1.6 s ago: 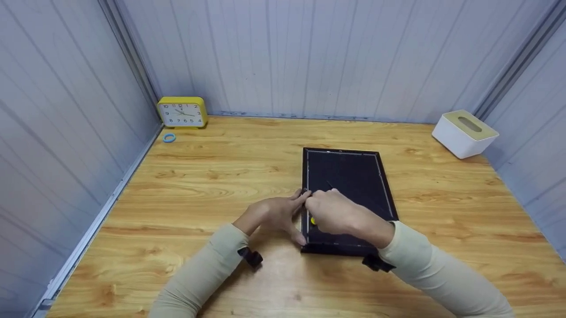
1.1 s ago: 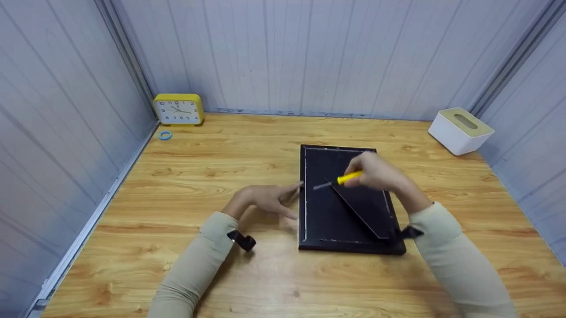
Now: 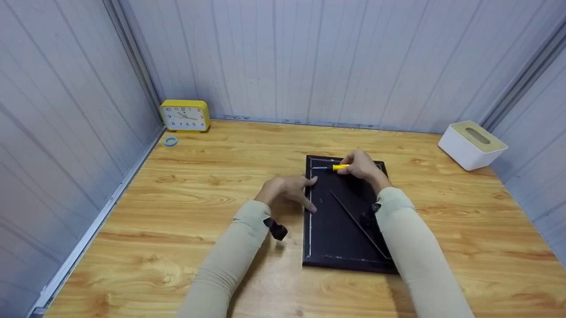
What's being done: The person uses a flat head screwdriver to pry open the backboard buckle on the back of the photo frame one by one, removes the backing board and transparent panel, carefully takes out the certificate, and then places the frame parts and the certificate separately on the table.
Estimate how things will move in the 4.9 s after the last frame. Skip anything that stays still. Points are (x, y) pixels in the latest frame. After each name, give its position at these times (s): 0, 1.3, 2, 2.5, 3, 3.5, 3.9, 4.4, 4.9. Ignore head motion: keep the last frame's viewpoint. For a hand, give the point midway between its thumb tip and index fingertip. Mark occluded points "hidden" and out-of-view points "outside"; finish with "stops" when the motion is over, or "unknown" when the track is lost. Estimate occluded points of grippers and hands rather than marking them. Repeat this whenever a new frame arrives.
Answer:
yellow-handled screwdriver: (336, 167) (319, 143) (411, 188) (432, 212) stops
right hand: (336, 167) (312, 150) (412, 189) (432, 212) (433, 213) (400, 203) (367, 226) stops

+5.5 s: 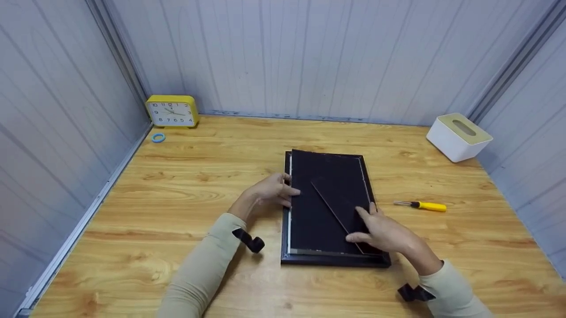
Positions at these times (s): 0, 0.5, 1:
black backing board with stand: (333, 201) (328, 189) (326, 177)
left hand: (294, 185) (289, 176) (287, 169)
right hand: (349, 218) (354, 207) (360, 191)

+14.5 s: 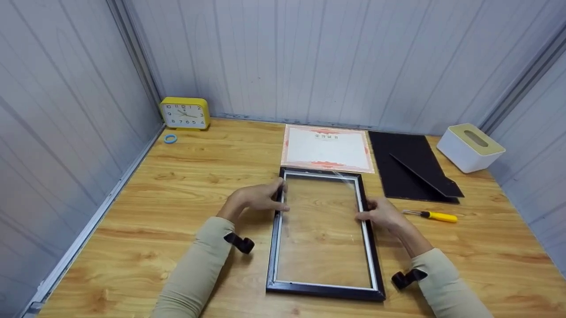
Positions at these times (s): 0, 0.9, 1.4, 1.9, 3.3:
transparent panel: (324, 222) (321, 219) (262, 188) (222, 156) (241, 156)
left hand: (285, 197) (302, 186) (244, 147) (196, 143) (230, 160)

